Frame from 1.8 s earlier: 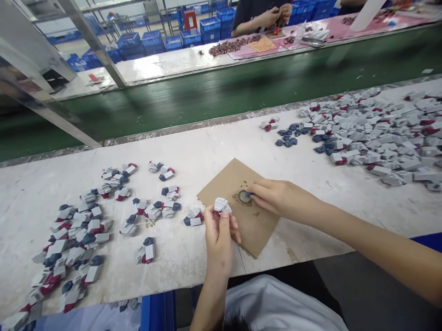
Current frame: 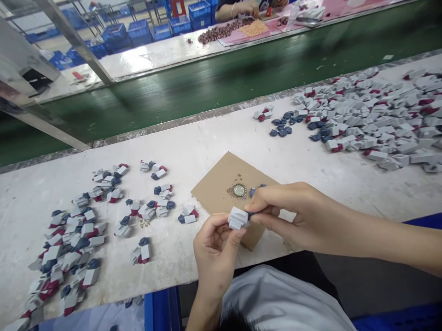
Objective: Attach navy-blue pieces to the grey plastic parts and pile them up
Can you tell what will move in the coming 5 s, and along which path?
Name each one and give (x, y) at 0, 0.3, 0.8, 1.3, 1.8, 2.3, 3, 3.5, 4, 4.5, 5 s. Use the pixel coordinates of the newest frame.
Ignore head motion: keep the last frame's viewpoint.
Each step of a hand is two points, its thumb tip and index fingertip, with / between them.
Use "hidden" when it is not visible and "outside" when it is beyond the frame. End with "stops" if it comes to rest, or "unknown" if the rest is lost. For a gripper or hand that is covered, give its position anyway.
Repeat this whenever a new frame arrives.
grey plastic part: (238, 219) (236, 220) (249, 231) (245, 232) (243, 217) (241, 207) (273, 216) (268, 204) (259, 201) (285, 210) (286, 211)
navy-blue plastic piece: (249, 215) (250, 213) (262, 220) (263, 219) (260, 209) (256, 206) (281, 229) (277, 214) (262, 216) (279, 222) (298, 228)
left hand: (243, 225)/(236, 220) (239, 224)/(236, 218) (252, 234)/(251, 227) (250, 234)/(240, 222) (247, 222)/(241, 218) (250, 214)/(242, 210) (256, 217)/(269, 197) (251, 193)/(265, 206) (241, 196)/(262, 194) (267, 206)/(274, 188) (265, 204)/(272, 192)
right hand: (256, 216)/(254, 223) (258, 216)/(256, 215) (271, 229)/(270, 235) (268, 226)/(270, 225) (263, 215)/(261, 213) (283, 178)/(270, 188) (303, 171)/(258, 220) (305, 160)/(257, 183) (290, 183)/(251, 183) (304, 177)/(271, 209) (292, 164)/(279, 200)

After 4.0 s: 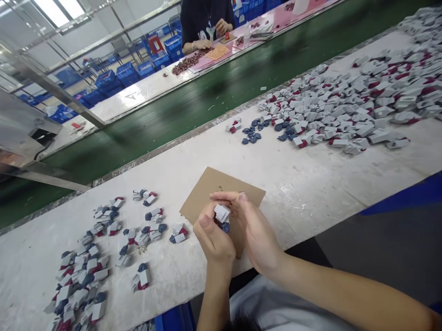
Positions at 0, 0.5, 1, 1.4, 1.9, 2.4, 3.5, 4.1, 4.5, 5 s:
grey plastic part: (222, 214) (239, 219) (243, 220) (246, 214) (255, 216) (239, 212) (248, 216) (224, 226) (233, 221) (247, 215)
navy-blue plastic piece: (225, 227) (238, 230) (253, 233) (254, 228) (261, 227) (249, 223) (249, 227) (230, 219) (239, 219) (253, 220)
left hand: (200, 215)/(231, 206) (229, 217)/(238, 198) (228, 216)/(236, 203) (232, 209)/(249, 215) (240, 217)/(253, 218) (225, 208)/(242, 202) (235, 209)/(253, 211) (221, 210)/(227, 213) (235, 202)/(236, 209) (273, 169)/(269, 160)
right hand: (241, 195)/(215, 199) (238, 192)/(222, 222) (240, 178)/(230, 212) (247, 175)/(225, 209) (273, 182)/(239, 222) (265, 181)/(226, 195) (272, 194)/(229, 220) (284, 183)/(249, 192) (233, 222)/(207, 222) unknown

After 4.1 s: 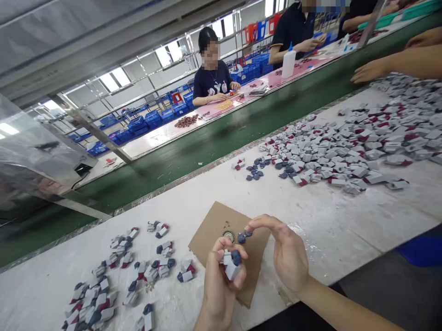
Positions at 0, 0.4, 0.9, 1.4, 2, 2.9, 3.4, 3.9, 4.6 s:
grey plastic part: (230, 264) (238, 260) (250, 253) (263, 246) (243, 240) hidden hidden hidden hidden
navy-blue plastic piece: (235, 257) (243, 258) (256, 259) (270, 260) (248, 231) hidden hidden hidden hidden
bunch of navy-blue pieces: (257, 169) (257, 169) (257, 169) (257, 169) (257, 169) (257, 169) (257, 169) (257, 169) (268, 162)
cluster of grey, navy and red parts: (157, 270) (157, 270) (157, 270) (157, 270) (157, 270) (106, 291) (113, 299) hidden hidden
left hand: (227, 247)/(232, 250) (239, 240)/(241, 246) (271, 210)/(269, 201) (250, 232)/(264, 238) (235, 225)/(248, 220) (143, 262)/(142, 251) (146, 328)/(140, 304) (214, 226)/(221, 217) (279, 183)/(273, 167)
right hand: (278, 225)/(250, 231) (232, 258)/(212, 257) unknown

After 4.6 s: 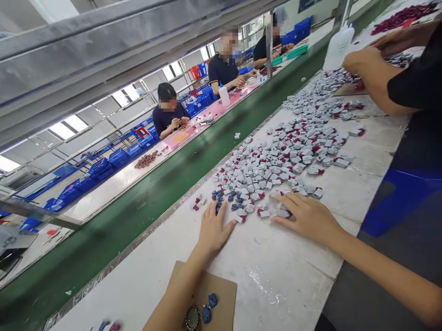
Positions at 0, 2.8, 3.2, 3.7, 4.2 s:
grey plastic part: (237, 136) (237, 136) (237, 136) (199, 175) (190, 175)
bunch of navy-blue pieces: (222, 199) (210, 230) (211, 234) (211, 232) hidden
left hand: (234, 222)/(227, 203) (212, 214)/(211, 204) (204, 170)/(201, 165) (201, 183)/(199, 178) (198, 174)/(195, 171)

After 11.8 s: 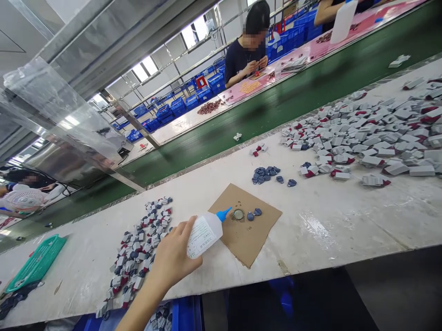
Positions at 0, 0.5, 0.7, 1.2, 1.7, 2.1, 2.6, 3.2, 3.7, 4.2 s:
white glue bottle with blue nozzle: (203, 234) (171, 220) (169, 218) (164, 215) stops
grey plastic part: (238, 137) (225, 140) (220, 142) (216, 192) (204, 220) (202, 221) (196, 226) (195, 231) (194, 234) (201, 234)
navy-blue plastic piece: hidden hidden hidden hidden hidden (261, 178) (238, 211) (230, 214) (215, 227) (217, 231)
left hand: (194, 251)/(196, 218) (181, 220)/(156, 216) unknown

